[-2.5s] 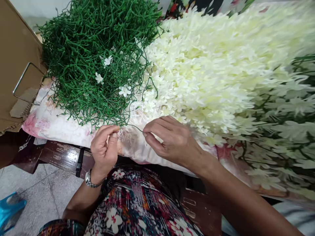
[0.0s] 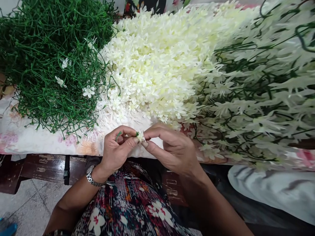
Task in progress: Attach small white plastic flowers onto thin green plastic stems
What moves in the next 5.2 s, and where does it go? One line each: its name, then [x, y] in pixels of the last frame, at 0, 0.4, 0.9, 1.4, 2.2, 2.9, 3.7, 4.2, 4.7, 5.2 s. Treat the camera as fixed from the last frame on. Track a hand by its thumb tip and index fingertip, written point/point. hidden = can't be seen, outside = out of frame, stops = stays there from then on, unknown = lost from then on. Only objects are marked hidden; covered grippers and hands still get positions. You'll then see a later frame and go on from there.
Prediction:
thin green plastic stem: [123, 134] [123, 136] [118, 134] [112, 144] [104, 147] [92, 137] [109, 139] [112, 140] [113, 145] [114, 141]
small white plastic flower: [141, 136] [141, 139] [132, 139] [133, 152] [119, 145] [105, 137] [122, 139] [123, 140] [126, 141] [126, 141]
left hand: [140, 139]/[136, 136] [139, 140]/[134, 140] [130, 139]/[127, 138] [121, 146]/[120, 148] [114, 145]/[117, 147] [103, 137]/[102, 141] [119, 141]/[118, 146] [123, 142]/[120, 146] [124, 146]/[125, 148] [125, 143]/[125, 145]
right hand: [145, 142]/[143, 141] [146, 146]/[145, 145] [154, 127]/[149, 120] [139, 151]/[139, 152] [129, 146]/[127, 146] [126, 135]/[126, 139] [128, 145]/[126, 144] [129, 144]/[127, 143] [131, 145]/[129, 144] [132, 144]/[132, 143]

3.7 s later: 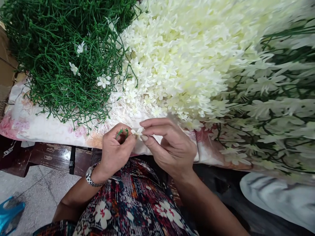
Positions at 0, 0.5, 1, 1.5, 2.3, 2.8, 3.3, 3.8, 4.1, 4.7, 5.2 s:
thin green plastic stem: [123, 132] [126, 134] [127, 139] [127, 135] [128, 134] [131, 135] [132, 135] [133, 137] [134, 137] [136, 143] [138, 145]
small white plastic flower: [138, 133] [138, 134] [142, 135] [142, 135] [142, 133] [143, 134] [156, 135] [150, 138] stops
left hand: [134, 135]/[133, 140] [138, 137]/[135, 141] [138, 140]/[140, 142] [140, 138]/[140, 140] [140, 137]/[140, 139] [144, 139]/[145, 140] [142, 136]/[144, 138] [142, 138]/[146, 140] [144, 138]/[146, 140] [140, 140]/[146, 142] [142, 141]/[147, 146]
right hand: [145, 139]/[145, 138] [145, 139]/[143, 137] [147, 140]/[146, 139] [148, 139]/[149, 138] [148, 137]/[148, 137] [149, 139]/[148, 138] [160, 139]/[163, 138] [154, 142]/[155, 141] [157, 140]/[154, 138] [155, 142]/[151, 142] [153, 143]/[150, 143]

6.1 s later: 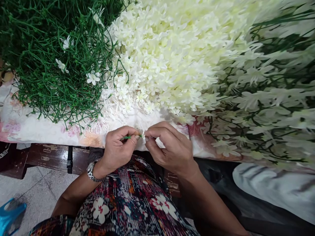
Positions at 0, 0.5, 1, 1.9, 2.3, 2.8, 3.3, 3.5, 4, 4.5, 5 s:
thin green plastic stem: [128, 137] [129, 135] [122, 133] [112, 143] [118, 143] [116, 140] [122, 148] [128, 152] [114, 159] [98, 152] [103, 153]
small white plastic flower: [143, 136] [142, 134] [138, 134] [124, 153] [124, 160] [124, 170] [127, 171] [135, 171] [118, 185] [106, 172] [112, 172]
small white plastic flower: hidden hidden hidden hidden hidden hidden hidden hidden [123, 142] [105, 133] [110, 131]
left hand: [137, 136]/[140, 140] [137, 134]/[140, 138] [133, 134]/[136, 134] [111, 141]/[118, 134] [120, 147]/[125, 140] [117, 134]/[118, 136] [129, 130]/[131, 129] [137, 128]/[138, 125] [124, 137]/[121, 139] [103, 131]/[101, 130] [107, 131]/[106, 131]
right hand: [149, 136]/[146, 138] [146, 135]/[144, 135] [156, 138]/[156, 130] [122, 148]/[115, 141] [126, 146]/[123, 145] [152, 108]/[154, 112] [155, 115]/[154, 118] [154, 123]/[152, 123] [128, 153]/[124, 148] [130, 132]/[125, 135] [131, 130]/[129, 132]

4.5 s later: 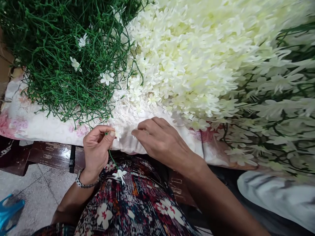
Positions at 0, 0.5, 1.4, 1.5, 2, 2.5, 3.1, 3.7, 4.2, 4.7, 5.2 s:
thin green plastic stem: [110, 153] [115, 155] [129, 143] [129, 144] [128, 156] [125, 155] [128, 157] [134, 160] [142, 144] [142, 143] [140, 142]
small white plastic flower: [120, 175] [125, 175] [139, 168] [139, 167] [136, 175] [133, 176] [134, 179] [144, 175] [144, 173] [139, 171] [140, 168]
small white plastic flower: [117, 134] [123, 133] [136, 135] [136, 134] [137, 138] [131, 135] [136, 140] [151, 140] [149, 143] [147, 144] [144, 141]
left hand: [115, 132]/[113, 131] [120, 133]/[118, 132] [132, 138]/[136, 135] [134, 139]/[139, 136] [132, 137]/[133, 136] [131, 134]/[129, 132] [135, 138]/[133, 135] [137, 141]/[147, 140] [141, 144]/[148, 146] [141, 144]/[146, 148] [141, 143]/[142, 150]
right hand: [142, 134]/[137, 137] [146, 132]/[143, 134] [144, 138]/[140, 140] [144, 138]/[140, 140] [145, 142]/[141, 141] [157, 122]/[155, 124] [142, 144]/[140, 142] [156, 143]/[156, 144] [154, 146]/[153, 147] [152, 145]/[150, 148] [149, 144]/[146, 145]

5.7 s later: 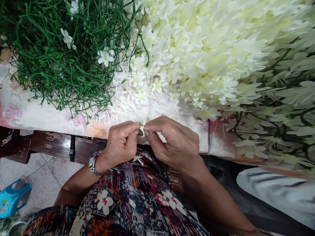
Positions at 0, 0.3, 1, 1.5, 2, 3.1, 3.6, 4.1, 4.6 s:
thin green plastic stem: [139, 130] [138, 129] [136, 126] [138, 129] hidden [129, 155] stops
small white plastic flower: [138, 159] [138, 158] [144, 157] [139, 162] [137, 161] [133, 178] [135, 176] stops
left hand: [140, 131]/[137, 141] [140, 130]/[135, 142] [136, 129]/[140, 132] [140, 129]/[144, 133] [137, 129]/[142, 135] [144, 131]/[145, 136] [148, 129]/[145, 138] [143, 129]/[141, 137] [144, 129]/[141, 138]
right hand: [148, 133]/[145, 133] [147, 132]/[144, 132] [148, 131]/[147, 133] [150, 130]/[147, 132] [149, 131]/[145, 134] [156, 137]/[153, 138] [153, 131]/[152, 134] [150, 129]/[150, 134] [149, 131]/[148, 134]

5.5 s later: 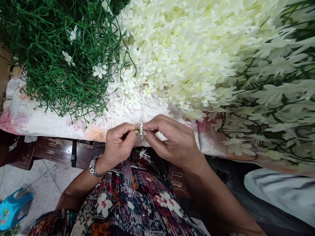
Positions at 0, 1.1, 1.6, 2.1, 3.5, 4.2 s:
small white plastic flower: hidden [159, 128] [159, 128] [159, 128] [156, 126] [150, 130]
thin white plastic stamen: hidden hidden hidden hidden [180, 128] [157, 134]
left hand: [138, 132]/[142, 134] [128, 127]/[130, 114] [124, 123]/[130, 118] [120, 124]/[127, 118] [154, 125]/[154, 124] [152, 132]/[149, 128]

